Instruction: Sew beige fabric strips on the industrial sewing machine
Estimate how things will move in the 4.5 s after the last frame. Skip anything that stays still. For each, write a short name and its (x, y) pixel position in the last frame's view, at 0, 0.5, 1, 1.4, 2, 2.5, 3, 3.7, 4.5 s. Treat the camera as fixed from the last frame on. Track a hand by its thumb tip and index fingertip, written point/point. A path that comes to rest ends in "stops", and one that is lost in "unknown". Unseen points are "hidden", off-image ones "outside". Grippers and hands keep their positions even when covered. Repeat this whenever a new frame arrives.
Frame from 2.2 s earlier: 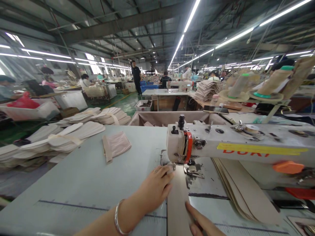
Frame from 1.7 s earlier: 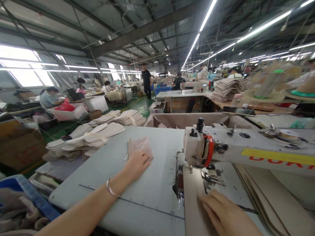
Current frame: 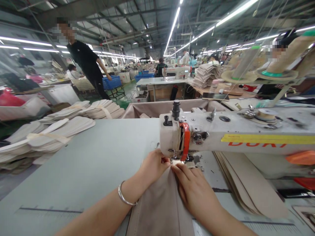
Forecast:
beige fabric strip: (185, 211) (184, 208) (185, 209) (185, 211) (185, 209) (181, 196) (175, 181) (172, 171) (170, 164)
beige zippered pocket panel: (157, 205) (157, 199) (158, 201) (159, 203) (155, 191) (154, 176) (153, 163) (154, 148) (152, 142)
left hand: (168, 163)/(170, 165) (168, 163)/(170, 165) (167, 162)/(170, 163) (170, 177)/(175, 171) (172, 234)/(178, 230) (172, 219)/(178, 210) (169, 198)/(176, 190) (168, 173)/(173, 171) (167, 162)/(172, 164)

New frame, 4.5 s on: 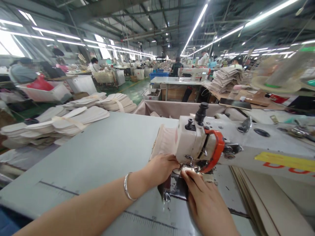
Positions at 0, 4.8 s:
left hand: (176, 167)/(181, 169) outside

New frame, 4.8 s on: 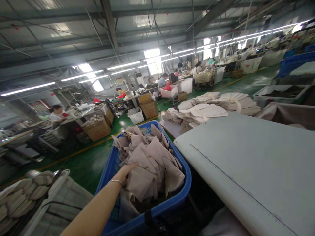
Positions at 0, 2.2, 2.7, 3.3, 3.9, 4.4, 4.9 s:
bunch of beige pocket panels: (143, 170) (213, 137) (207, 138) stops
beige zippered pocket panel: hidden (223, 143) (227, 144) (310, 232) outside outside outside
left hand: (137, 160)/(135, 162) (219, 129)/(211, 120) (225, 132)/(230, 132) outside outside outside outside

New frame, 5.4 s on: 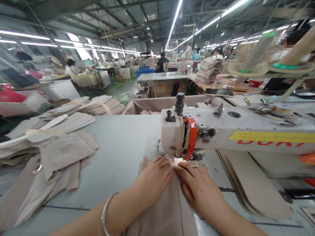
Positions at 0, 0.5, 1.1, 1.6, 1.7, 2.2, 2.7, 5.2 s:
beige fabric strip: (187, 210) (187, 210) (186, 206) (182, 190) (182, 187) (176, 177) (172, 166) hidden
beige zippered pocket panel: (160, 203) (160, 204) (157, 184) (157, 170) (156, 168) (156, 154) (155, 142) hidden
beige fabric strip: (256, 182) (256, 182) (256, 182) (256, 182) (256, 182) (256, 182) (256, 182) (179, 202)
left hand: (171, 170)/(175, 167) (169, 180)/(176, 171) (176, 232)/(181, 230) (171, 209)/(182, 204) (170, 203)/(182, 202) (170, 180)/(177, 180) (168, 165)/(174, 167) (169, 178)/(175, 170)

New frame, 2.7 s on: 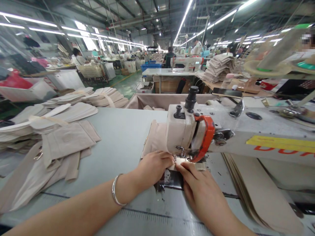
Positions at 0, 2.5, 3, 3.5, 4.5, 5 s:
beige fabric strip: (266, 191) (179, 205) (177, 202) (176, 200) (188, 217) (187, 215)
beige zippered pocket panel: (68, 141) (68, 141) (68, 141) (33, 137) (154, 202) (154, 202)
left hand: (170, 164)/(176, 166) (170, 177)/(177, 169) (144, 163)/(156, 156) (19, 134)/(34, 124) (170, 161)/(171, 163) (172, 158)/(173, 160)

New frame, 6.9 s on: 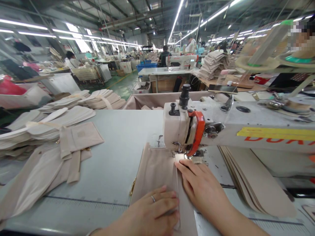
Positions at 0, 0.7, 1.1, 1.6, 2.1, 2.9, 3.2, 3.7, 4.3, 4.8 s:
beige fabric strip: (186, 206) (181, 186) (177, 175) (173, 163) (172, 159) (171, 159) (171, 159) (163, 141) hidden hidden
beige zippered pocket panel: (157, 178) (155, 163) (155, 150) (155, 138) (155, 135) (155, 135) (155, 135) (149, 134) (153, 105) hidden
beige fabric strip: (258, 180) (258, 180) (258, 180) (258, 180) (258, 180) (258, 180) (258, 180) (258, 180) (257, 171) (263, 172)
left hand: (174, 231)/(179, 220) (167, 200)/(180, 195) (169, 182)/(177, 179) (170, 163)/(175, 164) (169, 156)/(175, 158) (168, 157)/(174, 160) (168, 157)/(174, 158) (158, 151)/(158, 152) (157, 147)/(159, 141) (158, 159)/(161, 152)
right hand: (186, 176)/(176, 164) (186, 176)/(177, 165) (185, 176)/(176, 163) (186, 175)/(176, 162) (185, 174)/(176, 160) (185, 175)/(176, 161) (185, 175)/(175, 160) (187, 174)/(178, 163) (251, 177)/(262, 162) (254, 174)/(268, 157)

